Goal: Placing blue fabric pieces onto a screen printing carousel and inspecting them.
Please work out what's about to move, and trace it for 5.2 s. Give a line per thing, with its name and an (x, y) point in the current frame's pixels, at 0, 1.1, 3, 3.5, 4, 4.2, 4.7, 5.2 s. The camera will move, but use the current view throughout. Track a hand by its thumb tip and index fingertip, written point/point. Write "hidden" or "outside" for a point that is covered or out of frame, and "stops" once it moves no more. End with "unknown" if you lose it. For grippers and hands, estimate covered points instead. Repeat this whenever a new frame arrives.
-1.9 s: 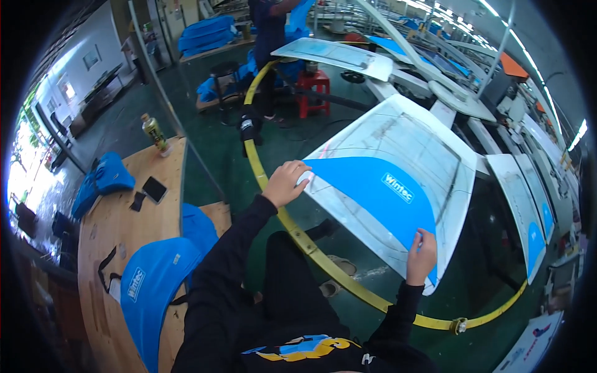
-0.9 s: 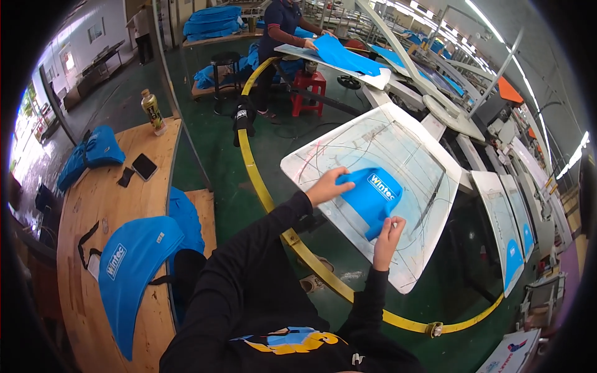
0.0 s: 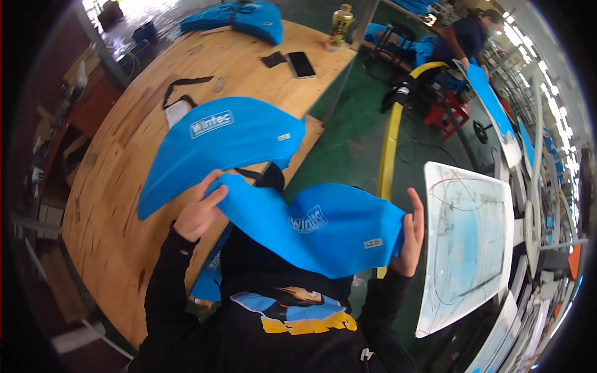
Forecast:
blue Wintec fabric piece: (312, 228) (217, 141) (219, 140) (222, 136) stops
left hand: (225, 187)/(228, 180) (142, 188)/(145, 186) (141, 200)/(138, 199) (56, 295)/(37, 253) unknown
right hand: (405, 214)/(410, 192) (315, 119)/(312, 111) (316, 122)/(313, 119) (499, 188)/(510, 149) unknown

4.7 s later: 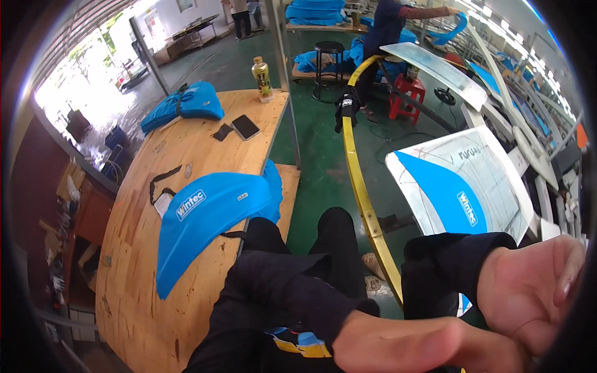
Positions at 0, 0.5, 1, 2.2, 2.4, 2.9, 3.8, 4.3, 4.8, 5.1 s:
blue Wintec fabric piece: (448, 198) (448, 198) (455, 211) (438, 204) (329, 242) (238, 278) (198, 215) (202, 220) stops

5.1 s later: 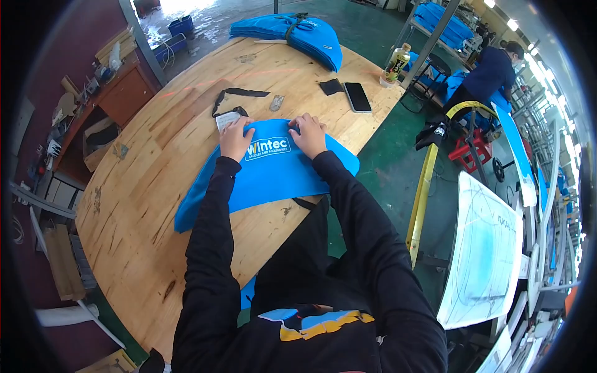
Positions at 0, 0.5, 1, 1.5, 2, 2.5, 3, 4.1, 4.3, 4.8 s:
blue Wintec fabric piece: outside outside outside outside outside (480, 287) (491, 297) (271, 157) (275, 149) (275, 164)
left hand: (253, 129)/(252, 123) (256, 135)/(259, 125) (269, 146)/(270, 132) (267, 146)/(263, 127) (456, 219)/(464, 205) (464, 232)/(470, 224) (479, 291)/(476, 288) (138, 172)/(151, 164) (164, 173)/(174, 168) (184, 192)/(187, 197)
right hand: (292, 132)/(293, 125) (292, 132)/(290, 130) (285, 153)/(283, 134) (375, 187)/(382, 177) (457, 302)/(460, 298) (443, 343)/(446, 345) (473, 303)/(475, 303) (416, 132)/(413, 117) (387, 138)/(385, 129) (363, 164)/(362, 159)

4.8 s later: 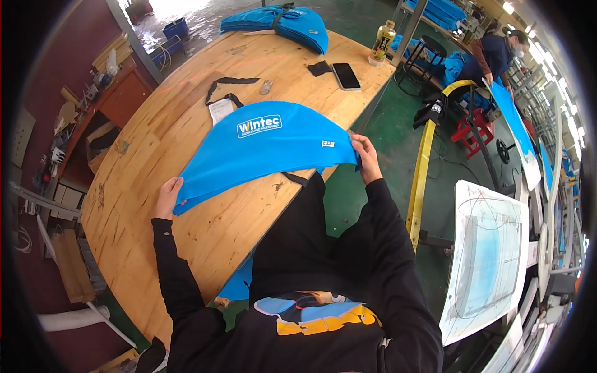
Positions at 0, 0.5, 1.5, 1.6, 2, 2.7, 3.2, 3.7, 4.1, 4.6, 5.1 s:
blue Wintec fabric piece: outside outside outside outside outside outside (491, 272) (499, 273) (513, 271) (407, 264) (261, 115)
left hand: (180, 180)/(184, 185) (190, 182)/(183, 171) (232, 165)/(228, 147) (234, 163)/(229, 146) (236, 163)/(227, 143) (450, 259)/(466, 254) (465, 199)/(470, 192) (484, 242)/(487, 237) (485, 281)/(494, 271) (279, 204)/(286, 190) (156, 160)/(158, 146)
right hand: (354, 141)/(353, 136) (354, 139)/(358, 132) (349, 170)/(357, 157) (355, 189)/(362, 178) (368, 228)/(372, 217) (458, 336)/(461, 333) (446, 331)/(451, 332) (478, 304)/(475, 304) (481, 280)/(481, 283) (457, 242)/(452, 239) (376, 117)/(370, 117)

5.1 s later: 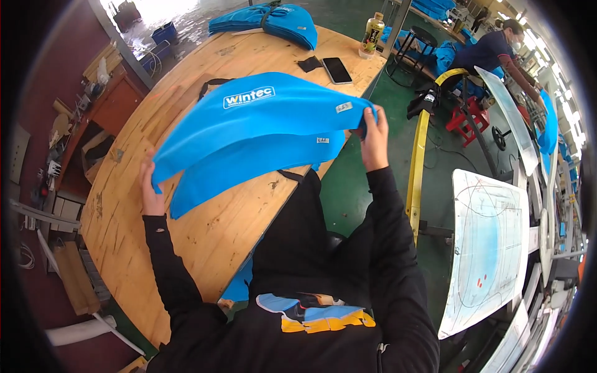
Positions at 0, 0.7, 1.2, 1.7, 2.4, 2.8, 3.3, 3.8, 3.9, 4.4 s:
blue Wintec fabric piece: (254, 112) (263, 138) stops
left hand: (152, 164)/(153, 150) (174, 188)/(175, 185) (169, 193)/(168, 190) (256, 193)/(257, 183) (298, 185)/(303, 177) (352, 280)/(350, 235) outside (354, 341)/(461, 364) (394, 319)/(474, 345) (317, 247)/(349, 298)
right hand: (370, 109)/(364, 109) (357, 134)/(354, 136) (355, 157)/(353, 159) (344, 187)/(343, 188) (357, 189)/(354, 190) (345, 202)/(346, 200) stops

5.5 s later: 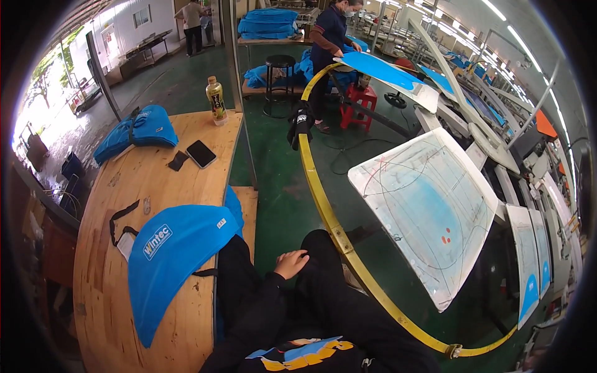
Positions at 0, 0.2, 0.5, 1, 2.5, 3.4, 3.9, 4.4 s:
blue Wintec fabric piece: (529, 297) (529, 297) (529, 297) (529, 297) (529, 297) (425, 217) (427, 217) (412, 227)

